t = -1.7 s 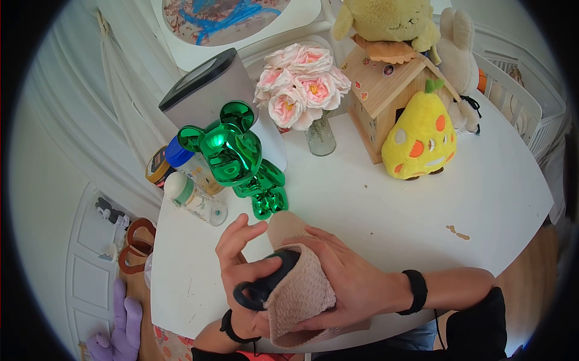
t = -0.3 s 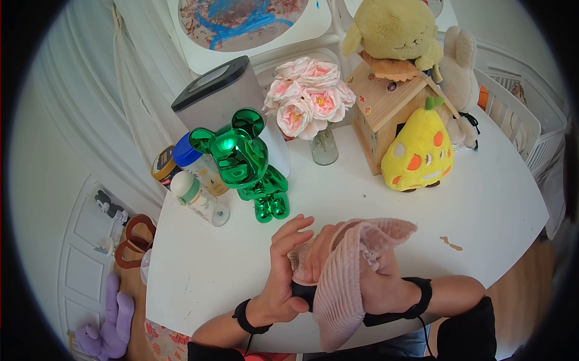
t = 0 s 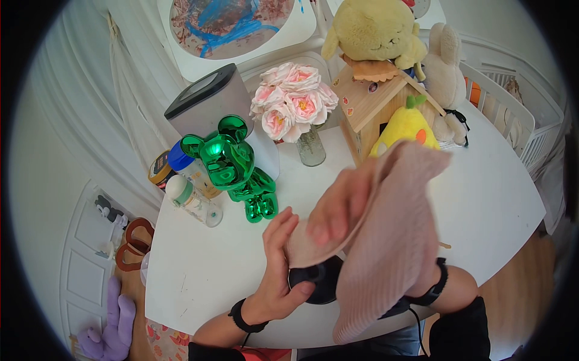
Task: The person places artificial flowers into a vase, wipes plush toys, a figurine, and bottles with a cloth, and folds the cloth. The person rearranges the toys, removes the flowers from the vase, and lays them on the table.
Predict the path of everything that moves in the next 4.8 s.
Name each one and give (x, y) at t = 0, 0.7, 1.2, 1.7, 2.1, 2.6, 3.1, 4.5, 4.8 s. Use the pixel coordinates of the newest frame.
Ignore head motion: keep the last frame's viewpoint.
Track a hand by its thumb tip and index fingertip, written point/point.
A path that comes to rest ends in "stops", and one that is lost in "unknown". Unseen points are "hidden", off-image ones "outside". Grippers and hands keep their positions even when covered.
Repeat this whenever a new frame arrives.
pink cloth: (385, 235) (471, 201) (417, 204) (385, 207) (370, 204) (363, 210) (365, 213) (313, 308) (332, 291)
bottle with black domed cap and loop: (317, 278) (272, 270) (158, 247) (166, 223) (173, 217) stops
left hand: (314, 285)/(289, 218) (277, 280)/(239, 237) (144, 230)/(128, 229) (154, 220)/(140, 206) (163, 215)/(153, 198) (162, 211)/(152, 192) (291, 273)/(284, 222) (238, 273)/(233, 266) (272, 247)/(270, 243)
right hand: (410, 195)/(369, 205) (531, 147)/(486, 116) (463, 152)/(423, 148) (400, 158)/(384, 163) (381, 160)/(371, 160) (379, 161)/(367, 169) (398, 143)/(318, 170) (406, 236)/(402, 230) (388, 225)/(389, 221)

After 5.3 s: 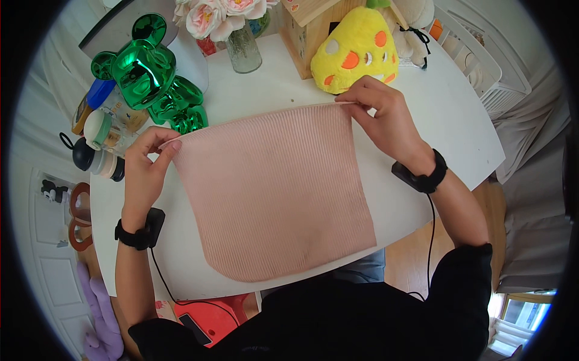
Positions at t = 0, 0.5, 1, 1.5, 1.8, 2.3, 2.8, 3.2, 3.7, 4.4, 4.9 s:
pink cloth: (276, 191) (287, 207) (291, 216) (288, 221) (303, 261) (297, 225) (299, 226) (290, 233) (291, 201) (311, 210) (278, 198)
left hand: (176, 147)/(175, 141) (209, 254)/(213, 247) (234, 277)/(232, 264) (223, 271)/(223, 265) (200, 252)/(194, 238) (214, 217)/(214, 213) (215, 222)/(218, 217) (209, 218)/(212, 214) (169, 257)/(157, 237) (179, 228)/(174, 194) (200, 196)/(201, 195)
right hand: (349, 111)/(344, 103) (384, 213)/(372, 206) (380, 239)/(375, 226) (378, 237)/(374, 228) (396, 216)/(394, 208) (357, 173)/(357, 168) (362, 172)/(362, 169) (361, 193)/(361, 189) (436, 197)/(445, 191) (416, 142)/(412, 135) (352, 173)/(347, 157)

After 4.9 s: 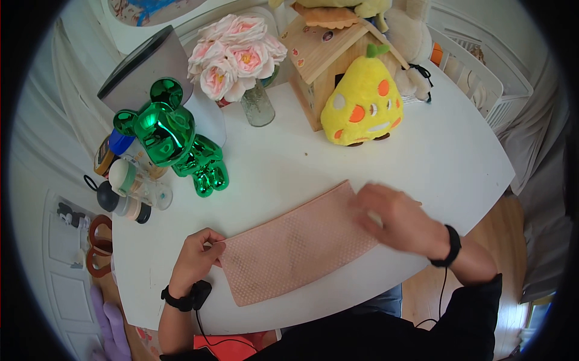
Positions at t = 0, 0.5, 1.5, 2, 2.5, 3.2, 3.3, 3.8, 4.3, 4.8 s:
pink cloth: (297, 246) (311, 249) (322, 257) (319, 255) (317, 257) (183, 276) (168, 274) (138, 266) (133, 270) (135, 272)
left hand: (224, 245)/(225, 244) (267, 323)/(260, 311) (289, 280)/(302, 267) (285, 266)/(295, 255) (283, 295)/(258, 247) (191, 289)/(181, 277) (186, 293)/(173, 276) (146, 281)/(138, 266) (154, 275)/(133, 266) (216, 302)/(224, 248)
right hand: (362, 225)/(357, 211) (365, 266)/(349, 246) (359, 268)/(347, 248) (347, 248)/(345, 237) (349, 261)/(338, 226) (359, 302)/(340, 266) (356, 304)/(337, 270) (353, 304)/(340, 269) (356, 301)/(344, 268) (368, 267)/(350, 237)

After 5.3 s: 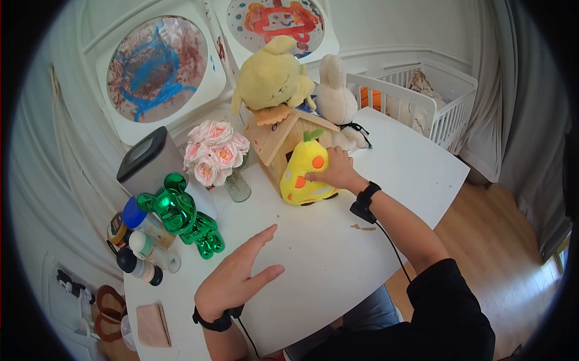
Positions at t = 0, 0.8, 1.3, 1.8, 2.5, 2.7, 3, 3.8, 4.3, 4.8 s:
yellow pear-shaped plush: (308, 173) (306, 242) (310, 250) (308, 253) (319, 245) (319, 245) (316, 248) (409, 207) (400, 194) (401, 196)
pale yellow dog plush: (273, 83) (273, 83) (269, 79) (271, 64) (350, 177) stops
cream rabbit plush: (338, 104) (338, 104) (338, 104) (338, 104) (338, 104) (335, 98) (348, 91) (406, 142) stops
left hand: (283, 271)/(272, 229) (297, 265)/(274, 225) (309, 270)/(297, 229) (302, 272)/(287, 232) (313, 259)/(296, 229) (311, 261)/(294, 231) (308, 263)/(294, 232) (404, 201)/(395, 182) (278, 212)/(277, 210) (124, 268)/(105, 265)
right hand: (308, 181)/(323, 154) (314, 232)/(301, 222) (280, 81)/(294, 50) (279, 49)/(281, 46) (382, 122)/(390, 118) (337, 100)/(349, 84) (350, 97)/(360, 83) (417, 158)/(413, 138) (412, 229)/(399, 195) (277, 265)/(259, 247)

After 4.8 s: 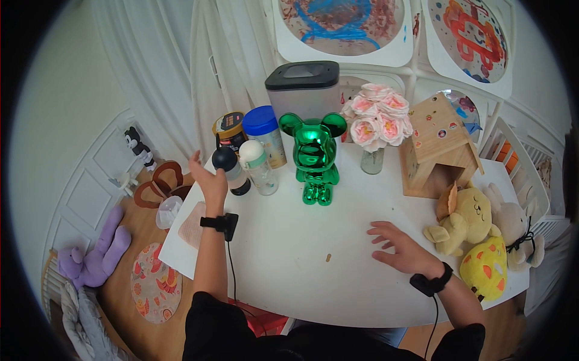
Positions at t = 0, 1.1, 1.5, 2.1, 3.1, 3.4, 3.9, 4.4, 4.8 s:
bottle with black domed cap and loop: (233, 171) (208, 236) stops
clear baby bottle with white and green cap: (259, 168) (234, 185) (238, 188) stops
shiny green bear figurine: (315, 158) (315, 158) (315, 158) (293, 170) (278, 174) stops
clear glass vase: (372, 160) (372, 160) (372, 160) (372, 160) (368, 162) (363, 184) (357, 197) (348, 216) (336, 239)
bunch of pink artificial roses: (377, 116) (377, 116) (377, 116) (377, 116) (374, 118) (369, 137) (361, 229) (337, 204) (249, 173)
left hand: (218, 167)/(198, 153) (211, 245)/(183, 223) (217, 279)/(202, 271) (251, 286)/(249, 284) (256, 284)/(257, 280) (315, 275)/(322, 244) (345, 233)/(343, 198) (306, 224)/(305, 183) (249, 192)/(256, 162)
right hand: (377, 256)/(373, 231) (228, 198)/(238, 171) (304, 159)/(333, 132) (283, 174)/(312, 154) (363, 143)/(376, 136) (361, 166)/(371, 150) (359, 277)/(359, 243) (336, 265)/(344, 218) (328, 263)/(343, 197)

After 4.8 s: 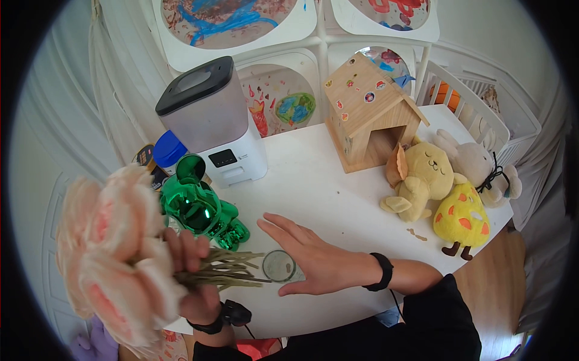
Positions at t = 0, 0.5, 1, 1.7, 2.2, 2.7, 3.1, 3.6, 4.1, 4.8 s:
clear glass vase: (279, 265) (231, 266) stops
bunch of pink artificial roses: (136, 257) (95, 295) (270, 229) (283, 212) (272, 216) (265, 214) (280, 210) (279, 210) (291, 224) (293, 228)
single pink artificial rose: hidden hidden hidden (318, 183) (311, 179) (375, 159) (377, 195) (379, 196) hidden hidden
single pink artificial rose: hidden hidden hidden (335, 196) (335, 196) (335, 196) (335, 196) (353, 186) (345, 177) hidden
large pink artificial rose: hidden hidden hidden hidden hidden hidden hidden hidden (361, 203) (371, 177)
left hand: (155, 265)/(152, 224) (134, 310)/(136, 252) (267, 246)/(286, 230) (291, 227)/(289, 216) (279, 224)/(279, 217) (279, 225)/(278, 213) (284, 228)/(286, 214) (278, 232)/(291, 204) (313, 238)/(318, 220) (314, 251)/(320, 231)
right hand: (282, 291)/(267, 218) (241, 285)/(227, 250) (326, 248)/(317, 224) (364, 203)/(364, 196) (298, 169)/(301, 157) (389, 207)/(373, 199) (367, 222)/(366, 214) (387, 218)/(385, 203) (324, 240)/(318, 236) (372, 211)/(371, 193)

